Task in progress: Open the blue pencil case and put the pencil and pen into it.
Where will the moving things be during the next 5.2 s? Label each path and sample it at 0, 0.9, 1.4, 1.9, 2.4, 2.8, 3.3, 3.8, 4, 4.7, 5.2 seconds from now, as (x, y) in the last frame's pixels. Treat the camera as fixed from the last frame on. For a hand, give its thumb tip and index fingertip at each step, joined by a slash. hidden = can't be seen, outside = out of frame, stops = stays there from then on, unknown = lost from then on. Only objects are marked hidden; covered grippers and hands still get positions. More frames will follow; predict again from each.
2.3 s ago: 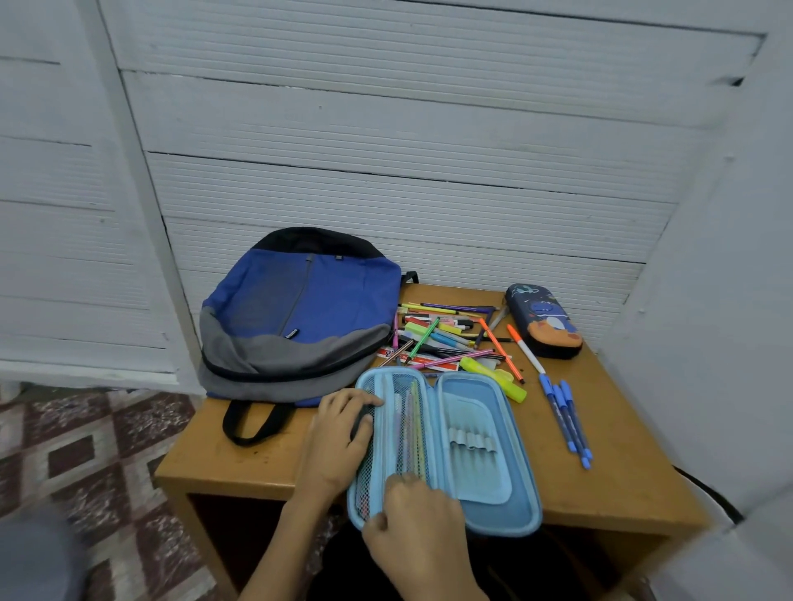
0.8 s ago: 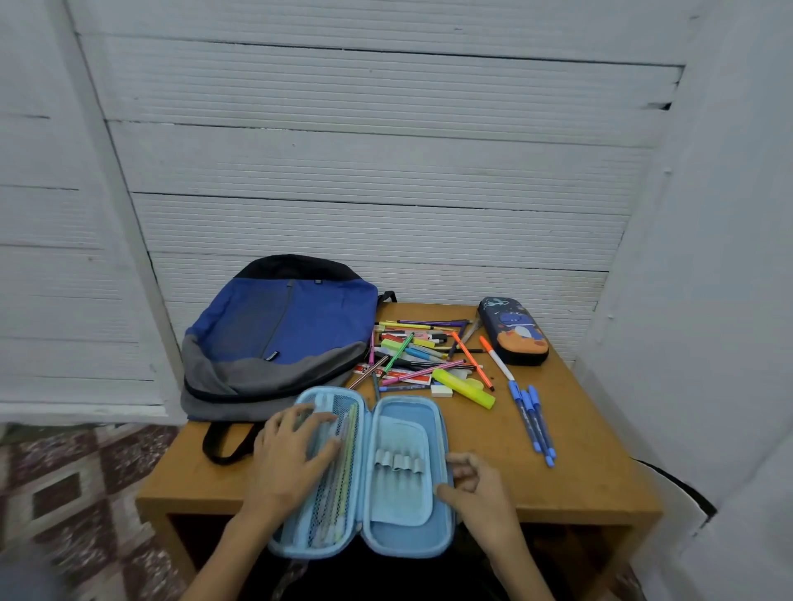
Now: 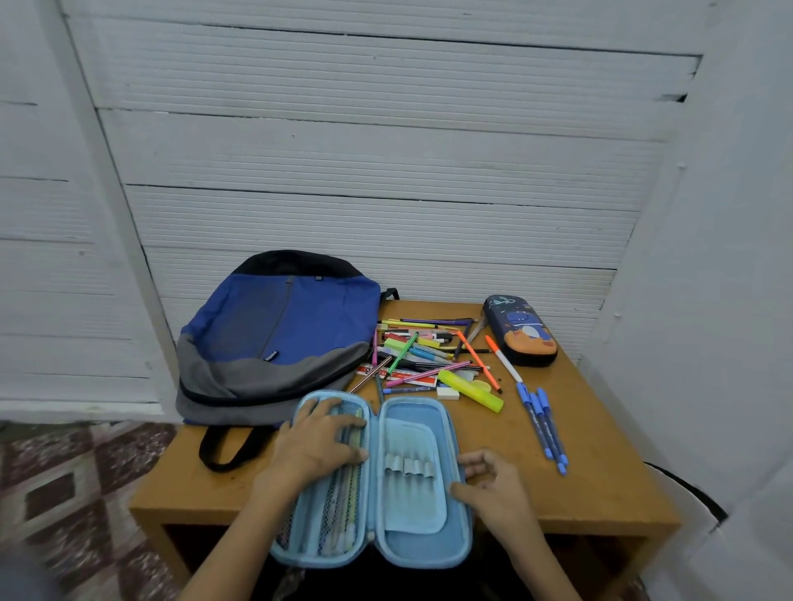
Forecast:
blue ballpoint pen: (534, 420) (534, 420) (516, 413) (427, 396) (389, 439) (388, 473) stops
blue ballpoint pen: (548, 432) (548, 432) (548, 432) (548, 432) (548, 432) (548, 432) (548, 432) (533, 428) (486, 394) (398, 467) (400, 472)
right hand: (445, 492)/(455, 470) (453, 464)/(460, 462) (524, 416)/(524, 420) (431, 389)/(446, 347) (387, 430)/(390, 392) (391, 425)/(391, 418) (402, 401)/(406, 402) (526, 394)/(526, 395) (492, 366)/(497, 349) (393, 429)/(398, 418) (423, 412)/(423, 404)

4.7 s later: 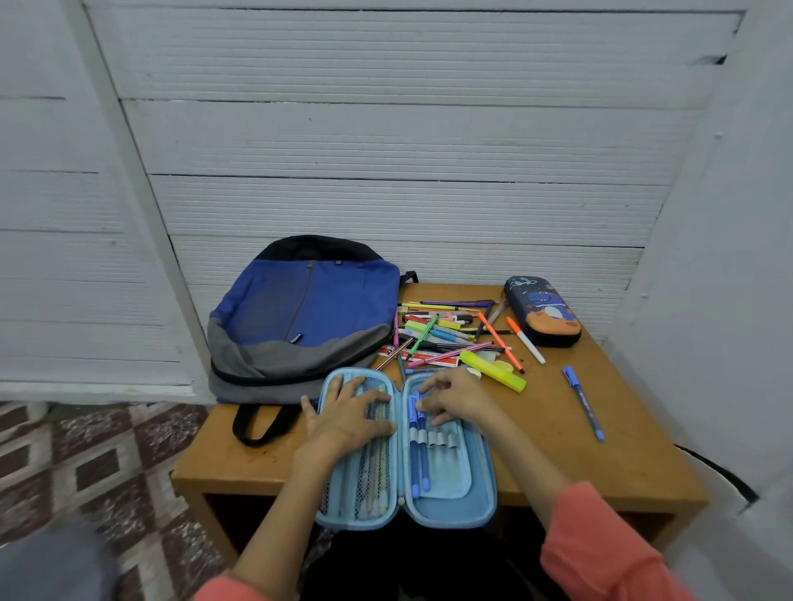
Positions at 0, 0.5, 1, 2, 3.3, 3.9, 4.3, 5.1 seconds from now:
blue ballpoint pen: (584, 403) (584, 403) (583, 407) (431, 435) (434, 441) stops
blue ballpoint pen: (430, 370) (430, 370) (430, 370) hidden (427, 365) (447, 391) (447, 406) (441, 419)
right hand: (416, 408)/(421, 398) (446, 392)/(445, 384) (582, 388)/(577, 385) (424, 410)/(427, 389) (437, 350)/(435, 348) (444, 390)/(435, 356) (440, 401)/(444, 318) (431, 393)/(436, 373)

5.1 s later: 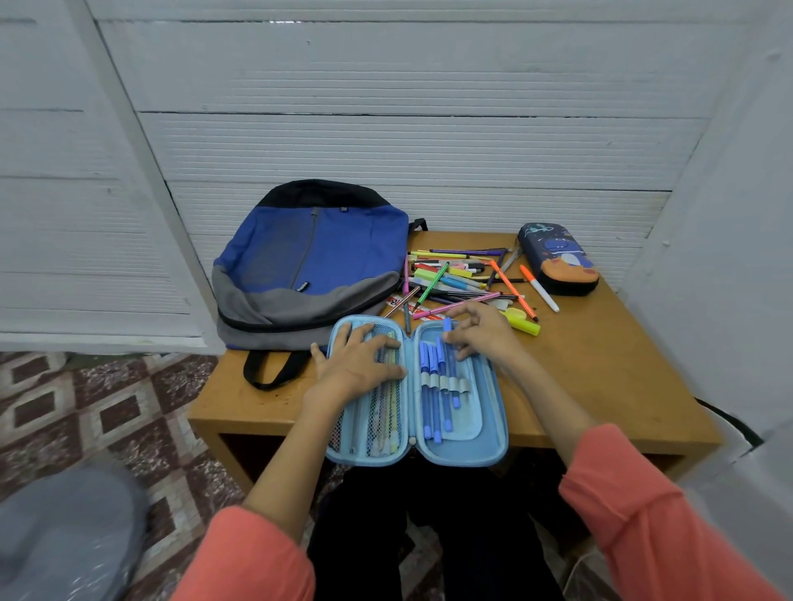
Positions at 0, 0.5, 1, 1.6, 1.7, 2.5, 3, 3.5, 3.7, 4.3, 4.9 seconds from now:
blue ballpoint pen: (452, 364) (454, 385) stops
white and black pen: hidden hidden hidden hidden hidden (459, 264) (463, 267) (488, 247) (479, 303) (463, 357) (462, 374)
right hand: (442, 339)/(447, 321) (446, 344)/(451, 341) (444, 346)/(450, 345) (445, 340)/(448, 342) (444, 338)/(448, 342) (487, 265)/(479, 265) (487, 269)/(485, 263) (509, 214)/(513, 222) (481, 257)/(484, 263) (455, 316)/(463, 313) (455, 329)/(460, 326)

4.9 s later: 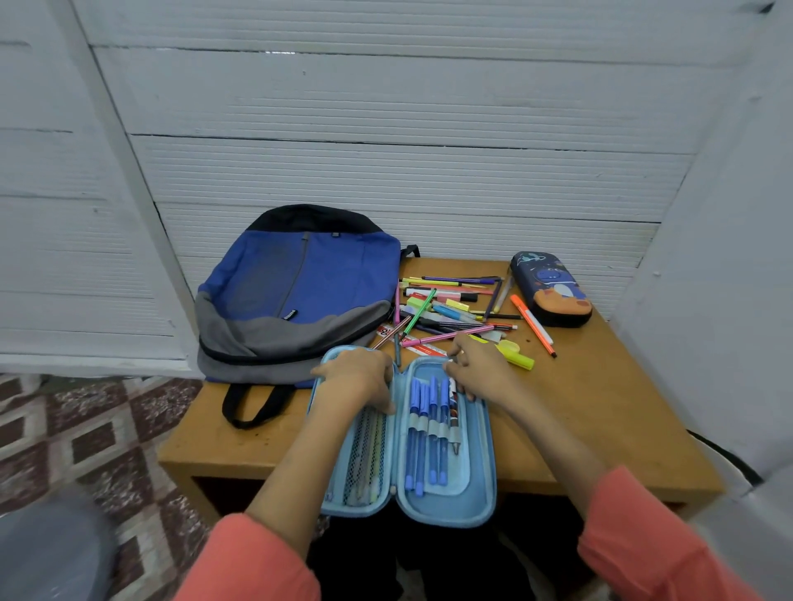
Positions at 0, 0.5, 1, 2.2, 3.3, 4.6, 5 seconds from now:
white and black pen: (454, 411) (454, 432) (454, 424) hidden hidden hidden hidden
red and white ruler: (410, 342) (410, 342) (410, 342) (410, 342) (423, 337) (427, 441) (425, 447)
left hand: (395, 411)/(391, 382) (394, 410)/(389, 382) (392, 408)/(390, 381) (398, 362)/(389, 363) (400, 360)/(386, 357) (403, 361)/(384, 362) (399, 362)/(395, 398)
right hand: (447, 363)/(452, 360) (456, 371)/(453, 383) (434, 342)/(449, 376) (440, 344)/(446, 333) (451, 337)/(452, 333) (426, 392)/(428, 383) (417, 396)/(418, 385)

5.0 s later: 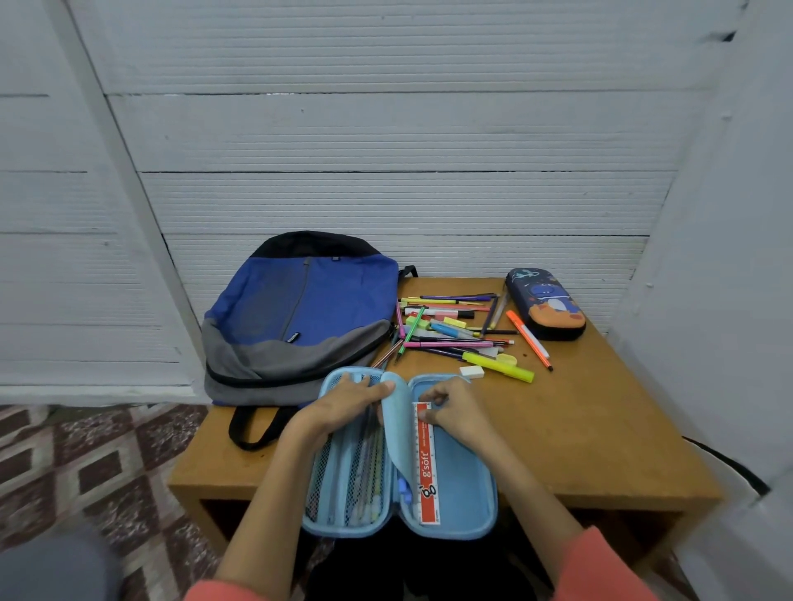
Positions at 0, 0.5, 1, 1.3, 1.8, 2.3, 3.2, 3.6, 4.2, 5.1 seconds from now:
pink fineliner pen: (449, 344) (449, 344) (423, 342) (425, 331) (414, 451) stops
black fineliner pen: hidden hidden hidden hidden (455, 342) (445, 341) (435, 369) (431, 444) (419, 454) (419, 454)
green fineliner pen: (411, 331) (411, 331) (411, 331) (411, 331) (411, 331) (411, 331) (411, 331) (411, 331) (411, 331) (422, 310)
left hand: (398, 380)/(395, 416) (401, 380)/(395, 383) (397, 379)/(396, 389) (400, 381)/(385, 377) (399, 380)/(389, 385) (398, 380)/(390, 379) (399, 381)/(382, 373) stops
right hand: (418, 413)/(418, 402) (444, 349)/(438, 347) (451, 344)/(440, 329) (427, 323)/(433, 311) (417, 429)/(419, 406) (471, 341)/(463, 332) (432, 367)/(440, 333) (423, 444)/(422, 384) (429, 359)/(421, 349) (420, 333)/(411, 324)

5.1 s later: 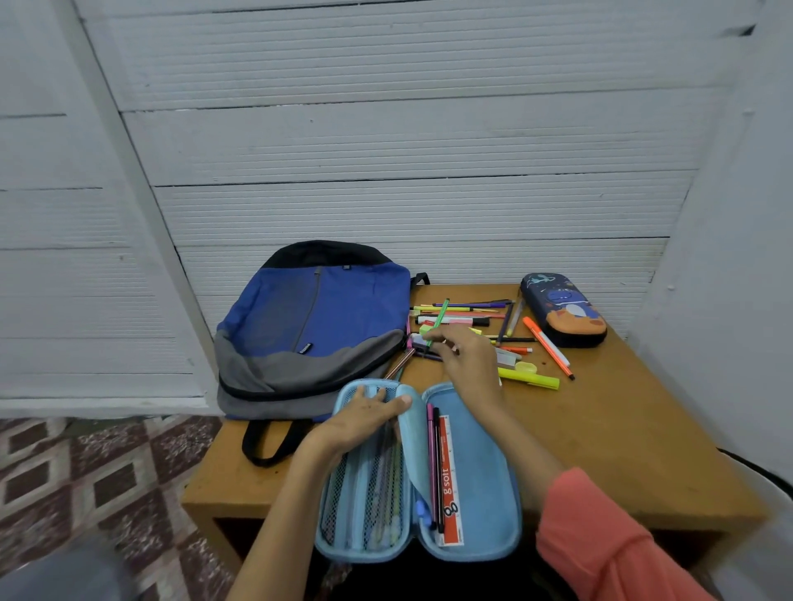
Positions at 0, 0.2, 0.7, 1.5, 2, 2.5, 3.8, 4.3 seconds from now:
green fineliner pen: (439, 320) (447, 337) (450, 455) (445, 464) stops
brown striped fineliner pen: (401, 364) (401, 364) (401, 364) (396, 372) (414, 376) (433, 359) (454, 474) (454, 474)
right hand: (435, 343)/(426, 334) (442, 323)/(446, 313) (439, 415)/(440, 382) (403, 373)/(381, 369) (424, 371)/(414, 363) (451, 370)/(448, 365) (414, 363)/(408, 347) (398, 371)/(404, 347)

